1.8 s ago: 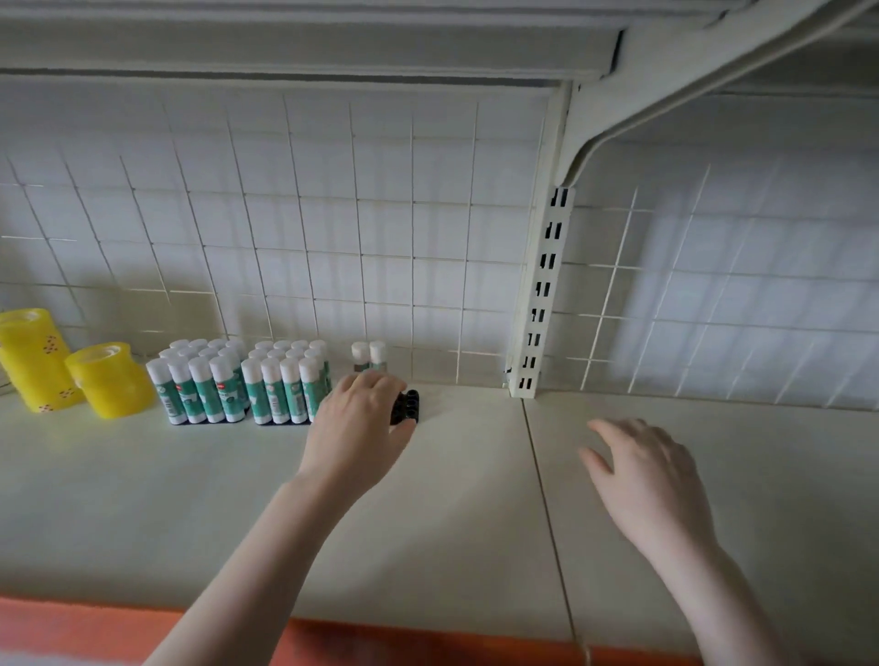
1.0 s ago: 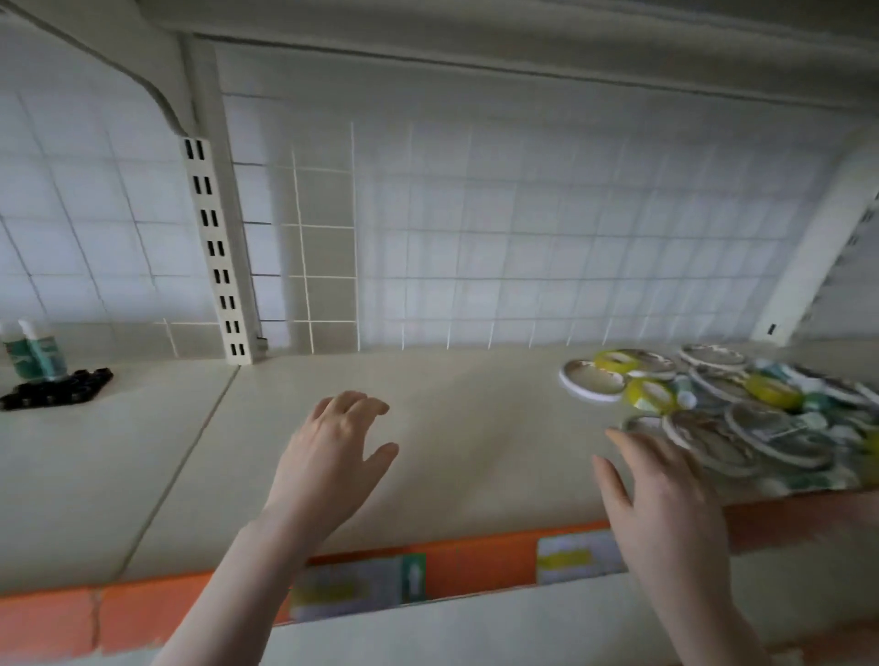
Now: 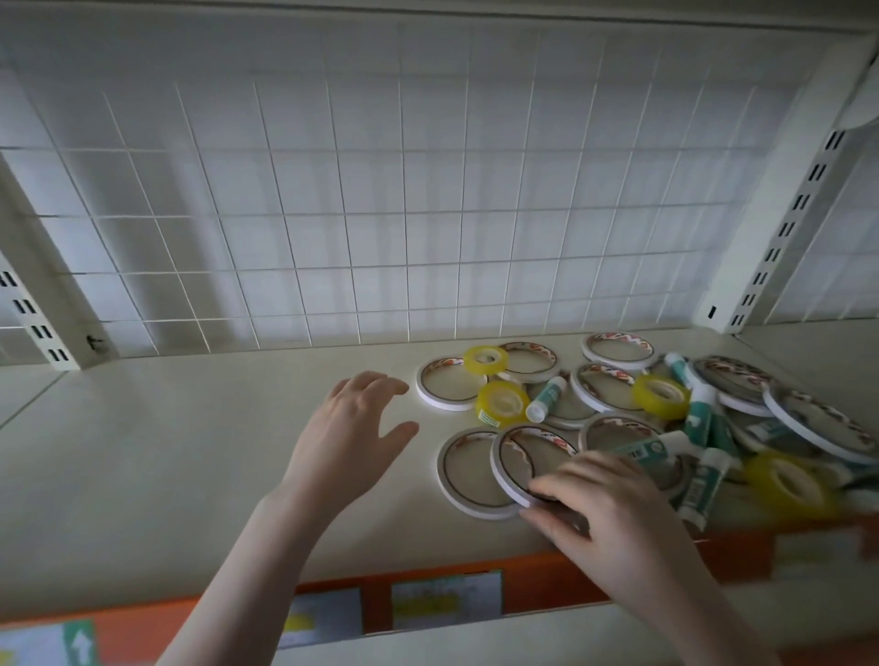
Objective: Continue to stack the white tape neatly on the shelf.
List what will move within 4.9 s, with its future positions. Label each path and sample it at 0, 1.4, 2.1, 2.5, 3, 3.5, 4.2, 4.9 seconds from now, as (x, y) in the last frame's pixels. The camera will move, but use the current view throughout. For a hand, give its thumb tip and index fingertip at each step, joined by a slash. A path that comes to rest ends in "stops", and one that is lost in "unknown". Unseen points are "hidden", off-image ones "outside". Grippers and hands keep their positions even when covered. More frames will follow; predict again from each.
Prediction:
white tape roll: (540, 467) (560, 428) (179, 457) outside outside outside outside outside
white tape roll: (481, 472) (472, 482) outside outside outside outside outside outside
left hand: (416, 415)/(407, 379) (452, 515)/(446, 510) outside outside outside outside outside outside
right hand: (532, 504)/(535, 502) (572, 470)/(569, 454) (129, 520)/(163, 501) outside outside outside outside outside

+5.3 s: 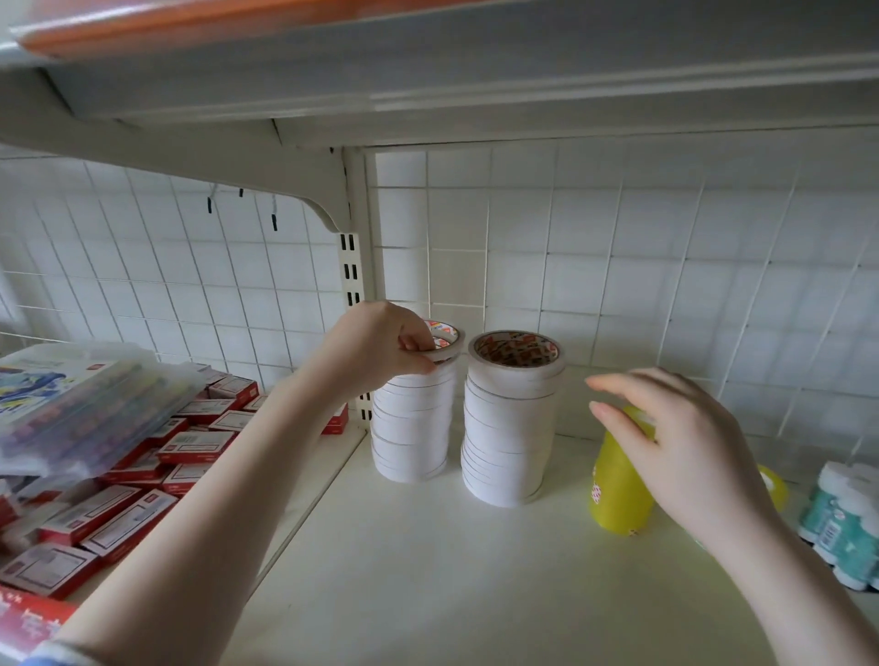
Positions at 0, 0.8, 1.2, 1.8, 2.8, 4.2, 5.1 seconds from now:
left hand: (431, 366)/(434, 347) (426, 365)/(429, 358) (423, 368)/(426, 360) (439, 413)/(436, 367) outside unknown
right hand: (594, 405)/(593, 388) (593, 425)/(581, 404) (596, 431)/(593, 410) (681, 479)/(690, 466) unknown

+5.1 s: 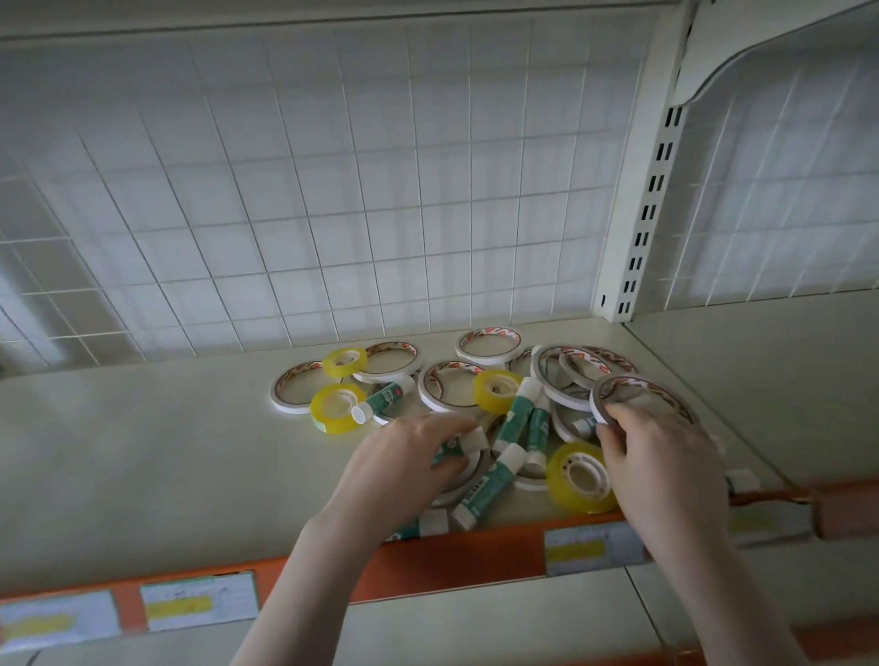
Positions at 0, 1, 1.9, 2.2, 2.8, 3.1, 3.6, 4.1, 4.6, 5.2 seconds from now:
white tape roll: (643, 406) (551, 381) outside outside outside outside outside outside outside outside
green and white glue stick: (459, 445) (384, 443) outside outside outside outside outside outside outside outside
left hand: (462, 453)/(480, 416) (403, 424)/(399, 404) outside outside outside outside outside outside outside outside
right hand: (611, 437)/(617, 441) (544, 428)/(540, 406) outside outside outside outside outside outside outside outside

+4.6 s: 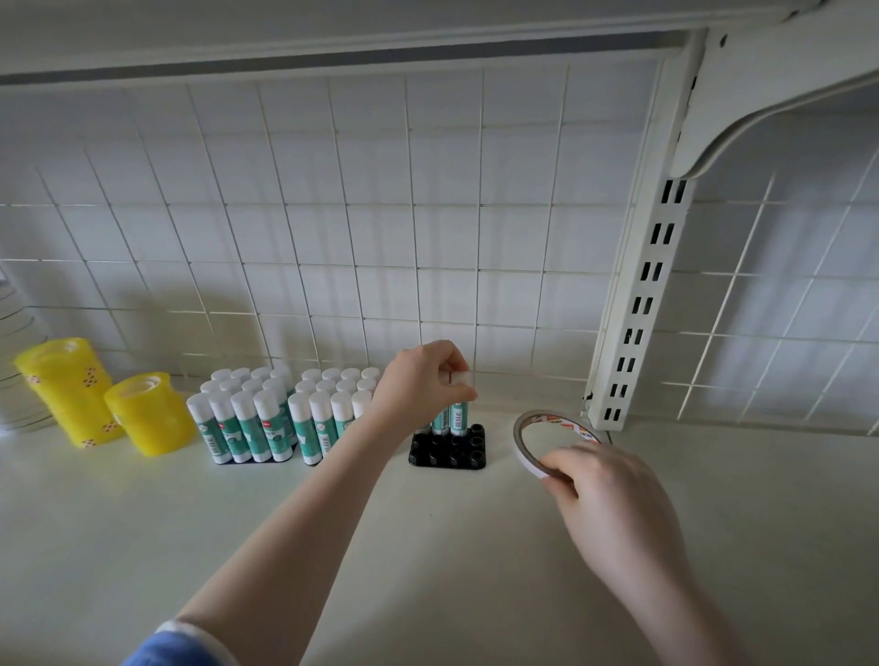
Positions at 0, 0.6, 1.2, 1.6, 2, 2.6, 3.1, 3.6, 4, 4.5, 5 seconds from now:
white tape roll: (559, 445) (570, 434) (338, 394) (47, 338) outside outside outside stops
left hand: (473, 392)/(462, 372) (468, 382)/(465, 344) (191, 464)/(173, 423) outside outside outside outside outside outside outside outside
right hand: (558, 506)/(560, 499) (564, 497)/(569, 494) (326, 451)/(328, 450) (28, 391)/(8, 391) outside outside outside outside outside outside outside

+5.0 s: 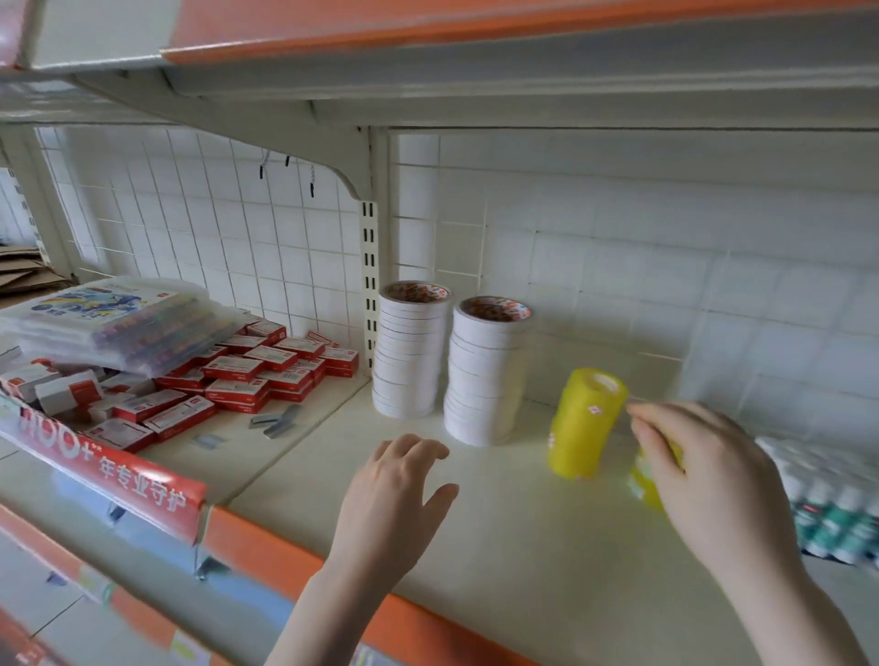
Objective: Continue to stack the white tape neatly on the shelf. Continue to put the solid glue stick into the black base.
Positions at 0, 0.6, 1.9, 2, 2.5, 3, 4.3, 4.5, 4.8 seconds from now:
left hand: (461, 468)/(453, 434) (735, 661)/(716, 597) unknown
right hand: (643, 420)/(629, 417) outside unknown

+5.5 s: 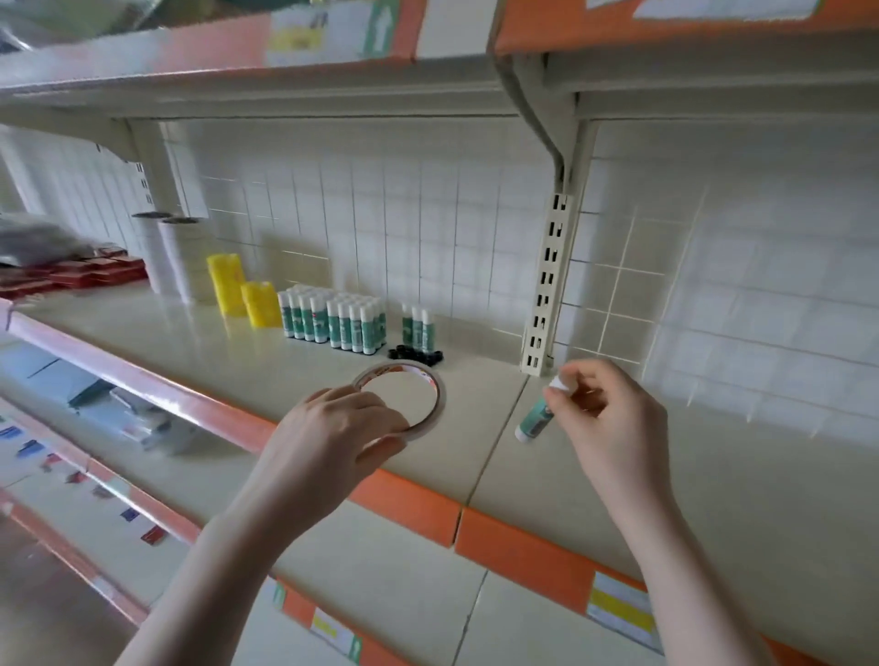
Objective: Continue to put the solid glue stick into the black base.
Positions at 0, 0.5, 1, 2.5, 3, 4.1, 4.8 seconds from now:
white tape roll: (398, 400) (343, 340) (343, 340) (158, 290) (97, 243) (147, 207) (152, 212)
green and white glue stick: (543, 409) (442, 317) (427, 321) (358, 308) hidden hidden hidden
left hand: (405, 440)/(403, 436) (350, 364)/(348, 370) (347, 358)/(347, 364) (150, 305)/(157, 310) (88, 255)/(100, 262) (135, 217)/(143, 219) (144, 217)/(155, 211)
right hand: (551, 394)/(557, 386) (454, 311)/(456, 306) (440, 317)/(438, 310) (265, 348)/(265, 329) (172, 307)/(185, 298) (173, 286)/(181, 281) (180, 294)/(187, 287)

